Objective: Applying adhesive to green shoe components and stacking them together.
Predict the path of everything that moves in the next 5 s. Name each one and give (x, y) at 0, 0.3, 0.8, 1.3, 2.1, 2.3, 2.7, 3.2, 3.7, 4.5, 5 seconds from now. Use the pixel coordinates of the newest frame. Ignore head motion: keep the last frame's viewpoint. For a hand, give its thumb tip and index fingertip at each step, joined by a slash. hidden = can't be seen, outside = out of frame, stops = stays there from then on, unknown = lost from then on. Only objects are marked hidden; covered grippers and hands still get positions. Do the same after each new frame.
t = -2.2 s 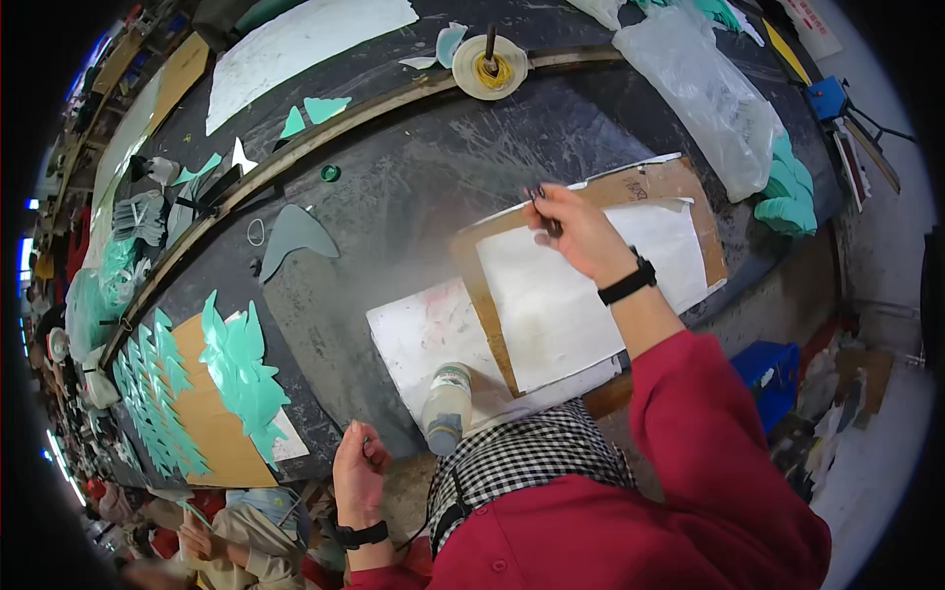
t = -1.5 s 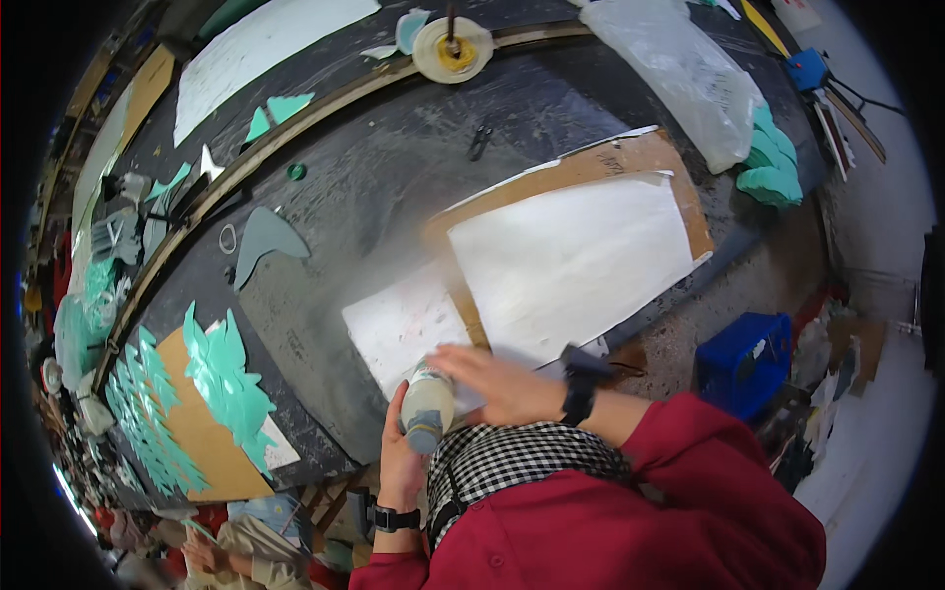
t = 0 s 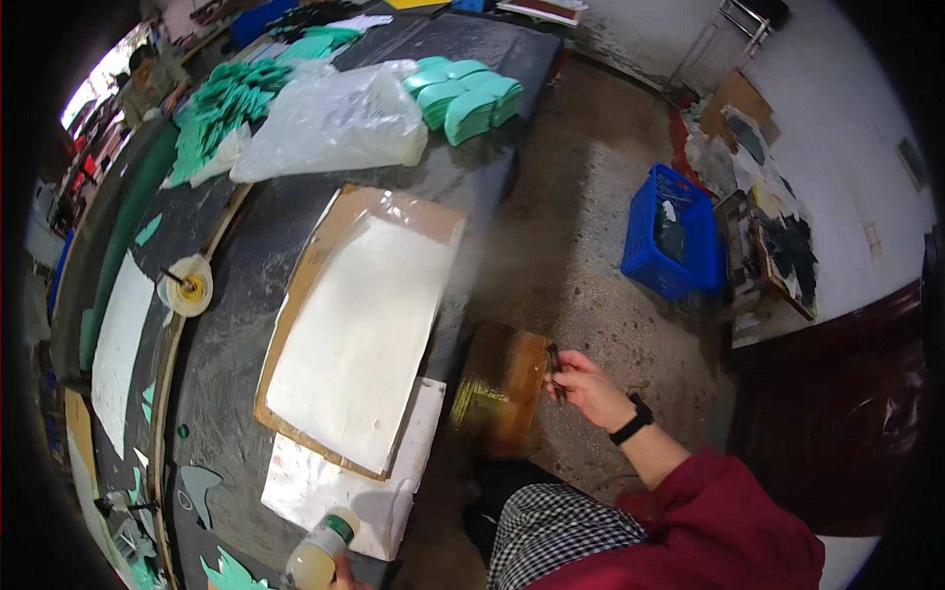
plastic adhesive bottle: (319, 553) (423, 524) (623, 288) (581, 158) (560, 95) (563, 86) (581, 97) (574, 141) (431, 190) (361, 230) (371, 231)
black thread snips: (555, 372) (627, 355) (696, 258) (606, 124) (501, 26) (501, 26) (501, 26) hidden hidden hidden hidden
small gray fabric scraps: hidden hidden hidden hidden hidden hidden hidden (649, 267) (659, 369) (588, 436) (591, 498)
left hand: (347, 551)/(316, 544) (432, 541)/(405, 531) (649, 299)/(587, 289) (603, 171)/(562, 170) (582, 105)/(547, 104) (584, 94)/(550, 99) (595, 109)/(567, 122) (636, 253)/(616, 258) (638, 368)/(649, 351) (573, 430)/(580, 410) (582, 486)/(595, 476)
right hand: (551, 369)/(545, 359) (628, 356)/(618, 346) (697, 260)/(685, 259) (622, 168)/(612, 170) (525, 38)/(519, 44) (538, 67)/(519, 71) (596, 111)/(560, 107) (585, 172)/(543, 165) (441, 233)/(418, 224) (392, 247)/(363, 222) (558, 346)/(563, 347)

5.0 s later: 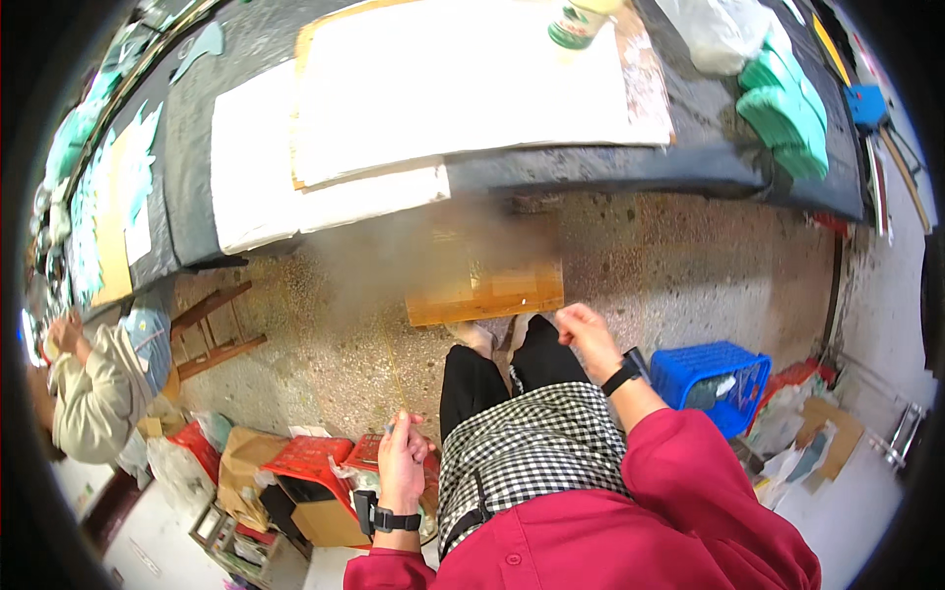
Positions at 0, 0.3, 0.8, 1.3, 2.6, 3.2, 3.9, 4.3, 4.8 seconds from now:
wooden stool with wide top: (484, 268) (484, 268) (484, 268) (490, 275) (408, 304) (408, 304) hidden hidden hidden
small gray fabric scraps: (390, 429) (419, 440) (387, 412) (278, 358) (227, 312) (821, 554) (759, 122) hidden hidden
left hand: (400, 413)/(418, 423) (430, 427)/(448, 438) (377, 384)/(406, 403) (273, 329)/(288, 361) (227, 314)/(253, 274) (112, 262)/(120, 249) (259, 164)/(271, 160) (286, 179)/(293, 181) (269, 183)/(277, 184)
right hand: (559, 313)/(559, 319) (516, 358)/(512, 350) (463, 321)/(468, 323) (482, 303)/(485, 299) (230, 316)/(234, 307) (779, 582)/(805, 562) (782, 118)/(766, 130) (709, 113)/(708, 132) (667, 107)/(661, 116)

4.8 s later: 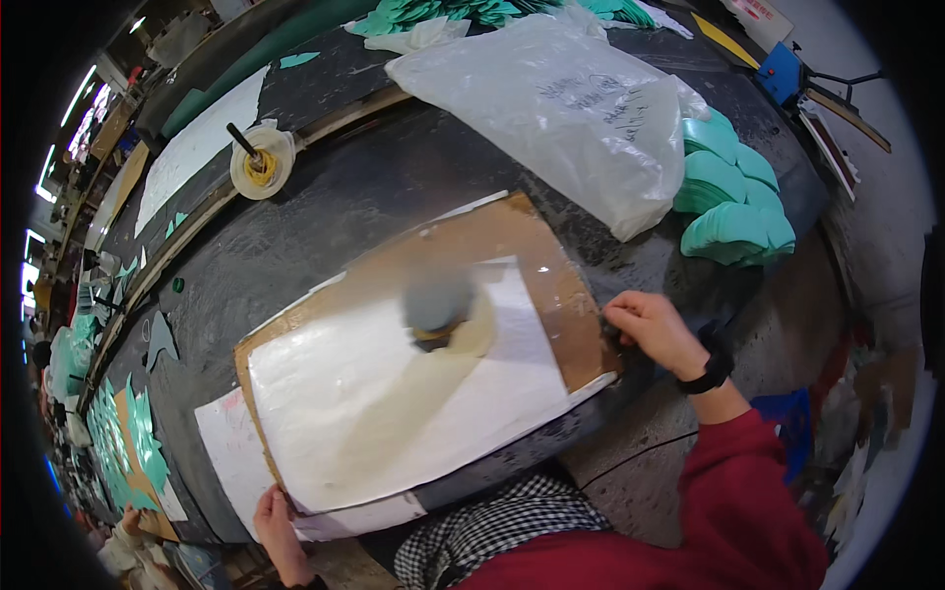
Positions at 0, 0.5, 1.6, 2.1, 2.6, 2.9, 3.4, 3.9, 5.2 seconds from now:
left hand: (274, 491)/(281, 485) (280, 512)/(283, 505) (470, 581)/(464, 576) (461, 588)/(458, 584) (442, 578)/(443, 576) (447, 584)/(449, 581) (419, 561)/(420, 560) (327, 526)/(353, 465) (112, 402)/(113, 391)
right hand: (609, 313)/(607, 320) (612, 328)/(608, 331) (607, 458)/(603, 447) (588, 450)/(587, 437) (589, 458)/(590, 442) (599, 468)/(600, 452) (611, 474)/(602, 465) (368, 577)/(322, 549) (436, 488)/(426, 485)

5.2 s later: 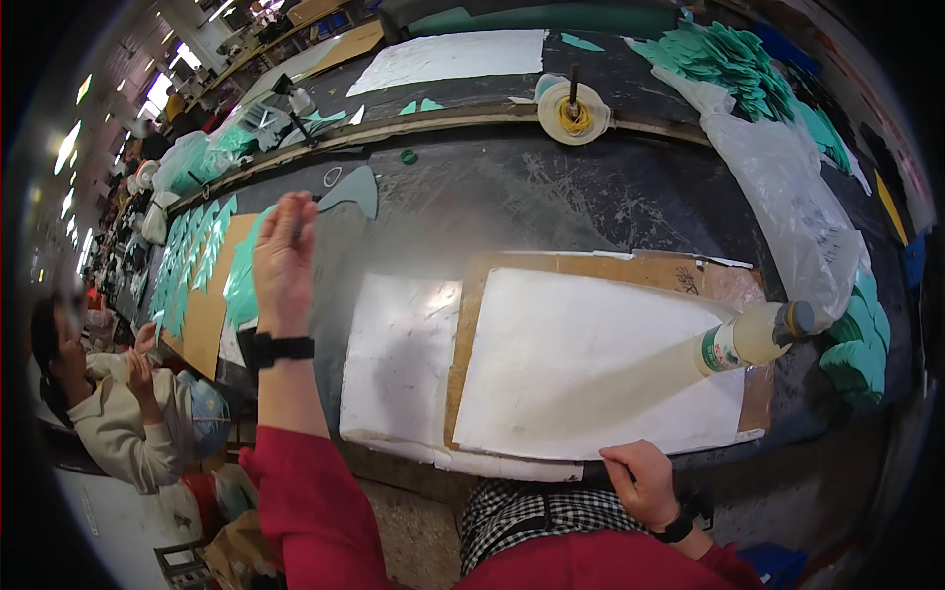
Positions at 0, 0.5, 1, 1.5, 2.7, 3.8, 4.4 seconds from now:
stack of green shoe components: (852, 369) (852, 369) (852, 369) (852, 369) (852, 369) (843, 388) (861, 357)
small gray fabric scraps: (297, 229) (375, 174) (419, 149) (408, 153) (447, 156) stops
left hand: (289, 205)/(295, 196) (396, 169)/(391, 158) (400, 156)/(397, 150) (398, 162)/(394, 160) (403, 209)/(413, 188) (661, 439)/(656, 422) (753, 458)/(751, 448)
right hand: (611, 458)/(610, 451) (609, 472)/(605, 458) (608, 476)/(606, 461) (603, 478)/(604, 462) (832, 405)/(837, 393) (855, 402)/(864, 368) (862, 388)/(876, 357)

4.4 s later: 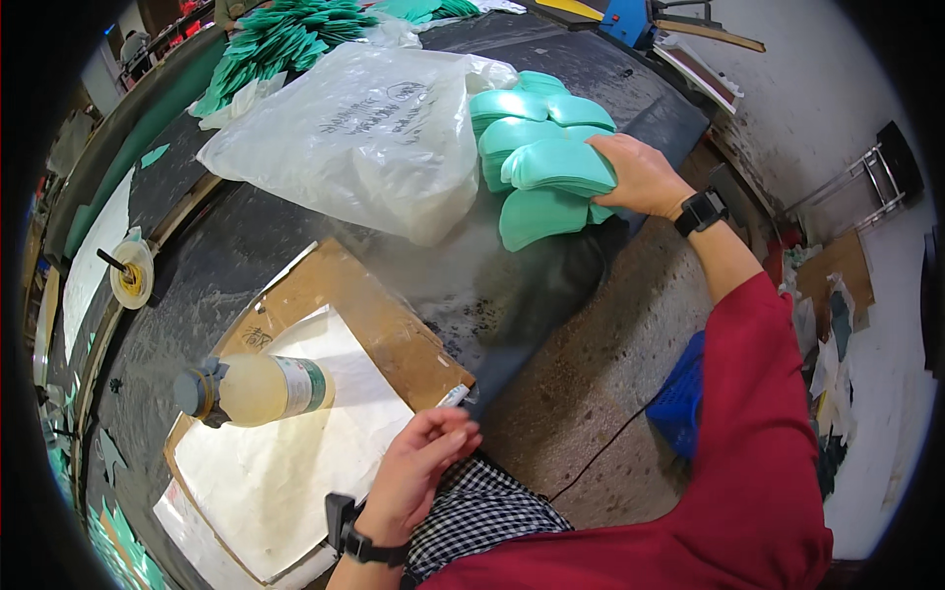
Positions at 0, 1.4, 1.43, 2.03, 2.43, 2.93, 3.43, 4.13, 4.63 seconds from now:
stack of green shoe components: (564, 168) (263, 495) (260, 490) (259, 512) (259, 516) (256, 509) (257, 513) (247, 519) (247, 519)
left hand: (462, 433)/(463, 414) (240, 532)/(238, 502) (239, 530)/(233, 505) (209, 496)/(204, 479) (211, 499)/(204, 483) (164, 485)/(165, 453) (189, 515)/(201, 499) (274, 558)/(225, 504) (269, 545)/(225, 507)
right hand: (598, 195)/(588, 148) (258, 522)/(239, 458) (251, 517)/(234, 454) (244, 515)/(230, 487) (237, 518)/(229, 506) (293, 522)/(282, 472) (303, 484)/(290, 464) (247, 500)/(237, 481) (239, 517)/(243, 506)

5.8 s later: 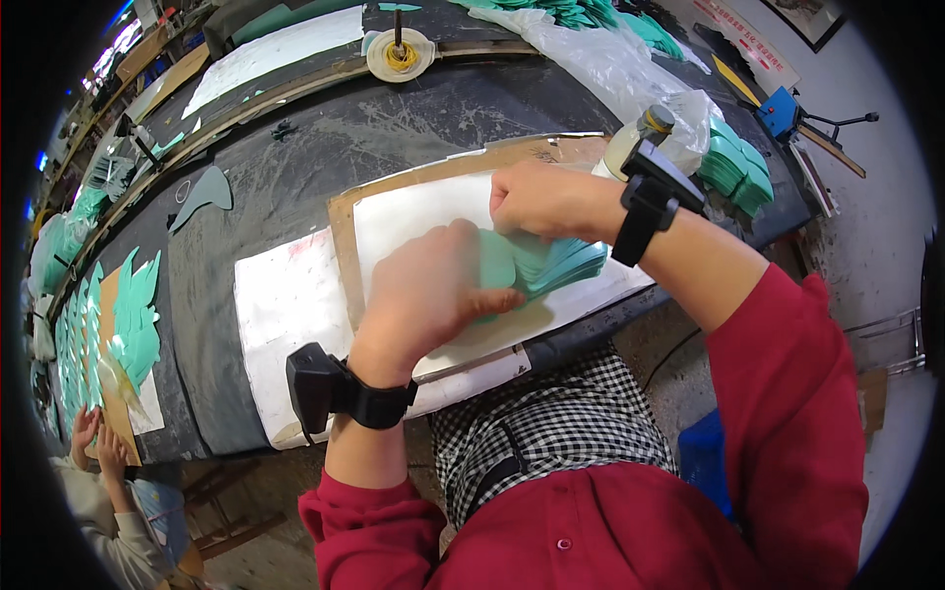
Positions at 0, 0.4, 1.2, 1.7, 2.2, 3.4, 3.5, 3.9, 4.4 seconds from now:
stack of green shoe components: (514, 261) (513, 261) (504, 283) (504, 283) (504, 283) (504, 265) (501, 265) (496, 264) (501, 270)
thin yellow rubber band: hidden (512, 254) hidden hidden hidden (516, 256) (522, 264) (554, 266) hidden
left hand: (516, 301)/(470, 248) (516, 304)/(468, 251) (483, 254)/(479, 258) (497, 260)/(495, 254) (478, 256)/(480, 244) (519, 302)/(483, 213) (510, 305)/(477, 222) (495, 310)/(475, 241) (490, 311)/(477, 245)
right hand: (509, 239)/(507, 226) (520, 235)/(513, 224) (520, 219)/(507, 211) (517, 210)/(503, 209) (521, 207)/(510, 205) (539, 239)/(540, 250) (549, 241)/(547, 250) (588, 264)/(586, 270) (592, 197)/(600, 204)

